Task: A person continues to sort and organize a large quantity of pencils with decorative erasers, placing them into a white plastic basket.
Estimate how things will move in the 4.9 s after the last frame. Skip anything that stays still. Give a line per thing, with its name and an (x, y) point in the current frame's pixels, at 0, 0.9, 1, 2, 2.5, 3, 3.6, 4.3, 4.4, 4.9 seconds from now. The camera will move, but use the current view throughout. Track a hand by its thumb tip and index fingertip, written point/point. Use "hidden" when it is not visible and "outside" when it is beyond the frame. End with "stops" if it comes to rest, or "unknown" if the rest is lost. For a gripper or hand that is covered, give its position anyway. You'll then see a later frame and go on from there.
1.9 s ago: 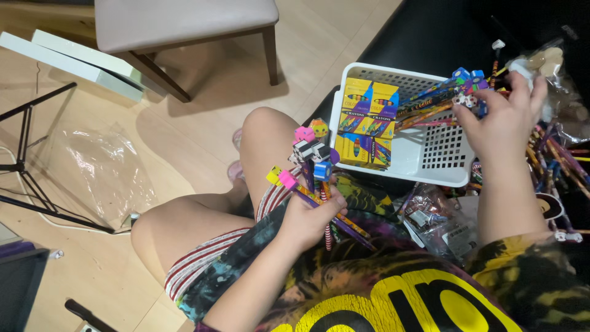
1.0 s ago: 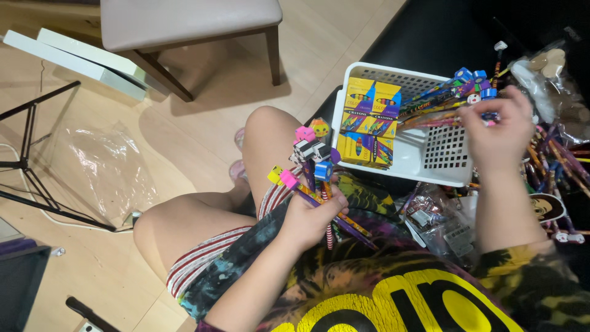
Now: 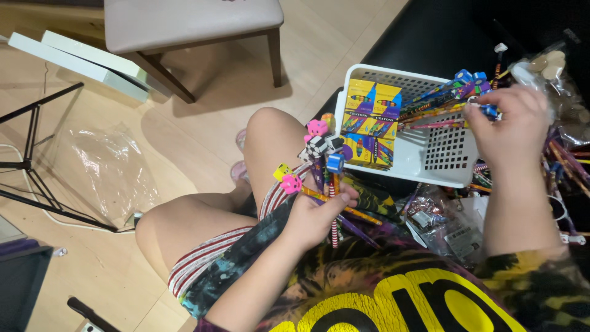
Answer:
bunch of pencils with decorative erasers: (324, 181) (316, 178) (317, 178) (338, 174) (372, 176) (332, 175) stops
orange pencil with blue eraser: (336, 186) (328, 182) (330, 182) (350, 182) (388, 186) (449, 130) (453, 127) (450, 127) (448, 127) (443, 133)
left hand: (348, 199)/(346, 190) (341, 192)/(345, 196) (344, 192)/(347, 196) (358, 199)/(363, 201) (384, 205)/(389, 192) (358, 191)/(361, 189) stops
right hand: (470, 108)/(481, 107) (519, 135)/(539, 111) (512, 128)/(533, 110) (446, 133)/(450, 123) (411, 195)/(417, 156) (490, 142)/(501, 136) (487, 134)/(496, 133) (485, 127)/(502, 108) (485, 128)/(510, 114) (474, 131)/(497, 121)

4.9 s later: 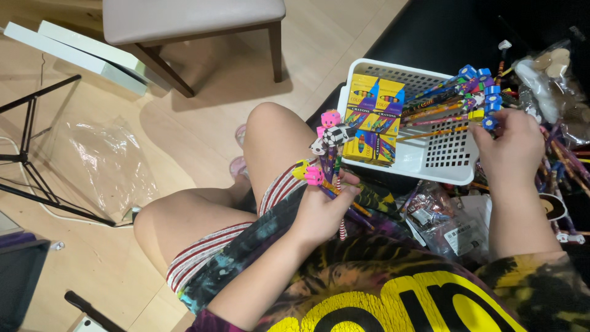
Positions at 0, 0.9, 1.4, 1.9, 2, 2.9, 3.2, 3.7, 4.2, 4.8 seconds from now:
bunch of pencils with decorative erasers: (330, 172) (373, 179) (347, 172) (346, 172) (346, 172) (346, 172) (365, 177) (365, 186) (361, 188) (352, 184)
green pencil with white eraser: hidden (395, 182) (459, 133) (450, 131) (449, 134) (443, 135) (434, 134) (434, 134) (434, 134) hidden
pencil with yellow eraser: hidden hidden hidden hidden hidden hidden hidden (410, 168) (466, 149) (439, 123)
orange patterned pencil with pink eraser: hidden hidden hidden hidden hidden hidden hidden (410, 179) (461, 161) (439, 135)
left hand: (354, 190)/(358, 189) (384, 209)/(390, 179) (363, 196)/(361, 204) (362, 197)/(359, 205) (361, 197)/(358, 202) (362, 197)/(358, 204) (374, 203)/(371, 201) (378, 210)/(381, 198) (372, 213)/(372, 211) (363, 207)/(365, 192)
right hand: (475, 129)/(499, 120) (425, 172)/(433, 147) (492, 128)/(510, 117) (481, 135)/(502, 128) (482, 136)/(503, 131) (474, 144)/(505, 124) (436, 162)/(444, 129) (444, 168)/(452, 144) (506, 145)/(510, 115) (465, 136)/(482, 112)

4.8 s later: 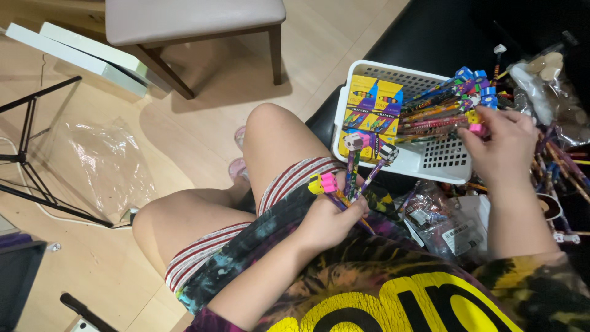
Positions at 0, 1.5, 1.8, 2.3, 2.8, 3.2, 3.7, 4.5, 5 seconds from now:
bunch of pencils with decorative erasers: (352, 183) (354, 181) (353, 181) (353, 181) (352, 180) (365, 186) (339, 179) (355, 181) (359, 203)
orange patterned pencil with pink eraser: (437, 135) (437, 136) (434, 141) (431, 136) (432, 125) stops
purple pencil with soccer ball eraser: (372, 175) (375, 174) (374, 174) (373, 175) (375, 175) (384, 182) (510, 127) (430, 115) (431, 114)
green pencil with pink eraser: (355, 170) (357, 169) (356, 169) (355, 168) (356, 168) (373, 175) (345, 165) (366, 165) (434, 187)
purple pencil with white eraser: (349, 166) (352, 165) (351, 165) (351, 165) (352, 164) (370, 173) (339, 162) (363, 164) (420, 186)
left hand: (363, 205)/(365, 190) (366, 205)/(367, 189) (366, 204)/(366, 189) (366, 205)/(367, 189) (368, 203)/(368, 186) (379, 210)/(383, 186) (354, 191)/(357, 188) (373, 202)/(377, 185) (379, 209)/(392, 205)
right hand: (463, 136)/(479, 113) (463, 143)/(482, 140) (463, 159)/(477, 138) (470, 144)/(484, 132) (460, 140)/(482, 109) (402, 191)/(405, 156) (551, 126)/(574, 109) (450, 119)/(480, 102) (466, 189)/(470, 163)

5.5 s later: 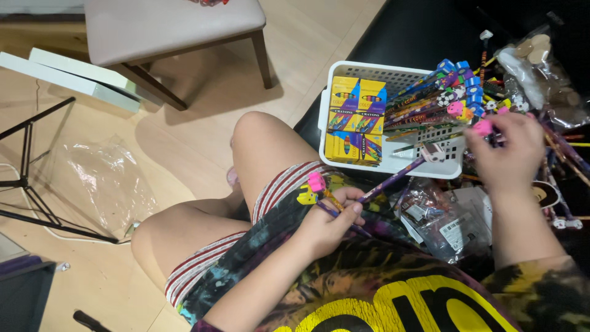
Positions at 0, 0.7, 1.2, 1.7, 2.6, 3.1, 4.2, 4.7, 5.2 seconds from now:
bunch of pencils with decorative erasers: (337, 205) (337, 203) (338, 204) (331, 197) (410, 172) (458, 161) hidden hidden hidden
purple pencil with white eraser: (392, 178) (379, 167) (382, 173) (551, 150) (430, 148) (425, 141) hidden hidden hidden
left hand: (359, 211)/(365, 203) (359, 209)/(366, 204) (360, 210)/(370, 206) (361, 193)/(369, 188) (401, 187)/(402, 174) (455, 172)/(462, 160) (417, 163)/(428, 155) (433, 165)/(441, 155) (431, 154)/(437, 152)
right hand: (466, 134)/(487, 124) (464, 129)/(482, 130) (471, 135)/(487, 128) (543, 145)/(553, 138) (462, 164)/(470, 146) (487, 183)/(490, 148) (471, 173)/(474, 157) (466, 162)/(473, 148) (463, 161)/(473, 143)

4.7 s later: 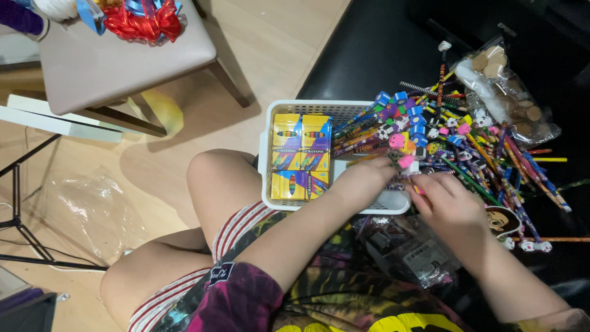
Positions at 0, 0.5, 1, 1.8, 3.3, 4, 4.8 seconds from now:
green pencil with pink eraser: (371, 160) (371, 160) (371, 160) (371, 160) (392, 166) stops
purple pencil with yellow eraser: (391, 188) (389, 198) (382, 198) (383, 196) (401, 187) (398, 190) (395, 194)
left hand: (387, 193)/(396, 182) (384, 183)/(389, 181) (391, 185)/(391, 177) (388, 202)/(391, 182) (394, 189)/(403, 179) (397, 186)/(399, 169) (393, 189)/(394, 180)
right hand: (412, 195)/(417, 181) (409, 195)/(417, 176) (411, 205)/(427, 185) (411, 205)/(420, 181) (421, 195)/(427, 164) (411, 197)/(416, 170) (419, 191)/(424, 180)

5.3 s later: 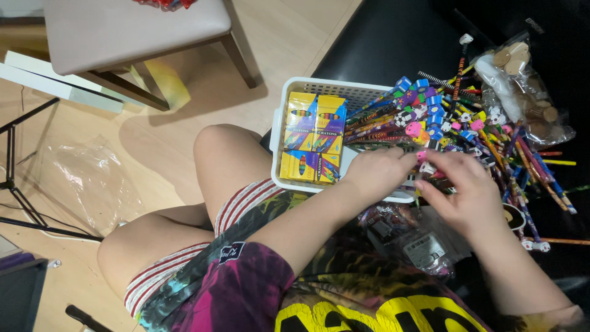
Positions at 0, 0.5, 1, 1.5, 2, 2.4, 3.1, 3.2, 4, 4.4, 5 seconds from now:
green pencil with pink eraser: (406, 155) (381, 154) stops
orange pencil with pink eraser: (413, 172) (384, 170) (391, 171) stops
purple pencil with blue eraser: hidden hidden hidden hidden hidden (455, 250) (288, 217) (298, 223) (379, 153) stops
left hand: (405, 180)/(409, 166) (341, 189)/(346, 182) (274, 210)/(278, 199) (265, 211)/(269, 202) (262, 216)/(265, 208) (274, 229)/(280, 216) (298, 227)/(303, 229) (301, 239)/(314, 229) (302, 231)/(317, 216) (303, 228)/(316, 213) (301, 221)/(312, 208)
right hand: (421, 189)/(427, 158) (425, 180)/(429, 167) (443, 185)/(455, 167) (386, 249)/(388, 239) (383, 234)/(381, 222) (457, 275)/(454, 263) (345, 246)/(342, 219) (356, 246)/(357, 220) (400, 166)/(402, 149) (402, 170)/(410, 145) (472, 170)/(469, 151)

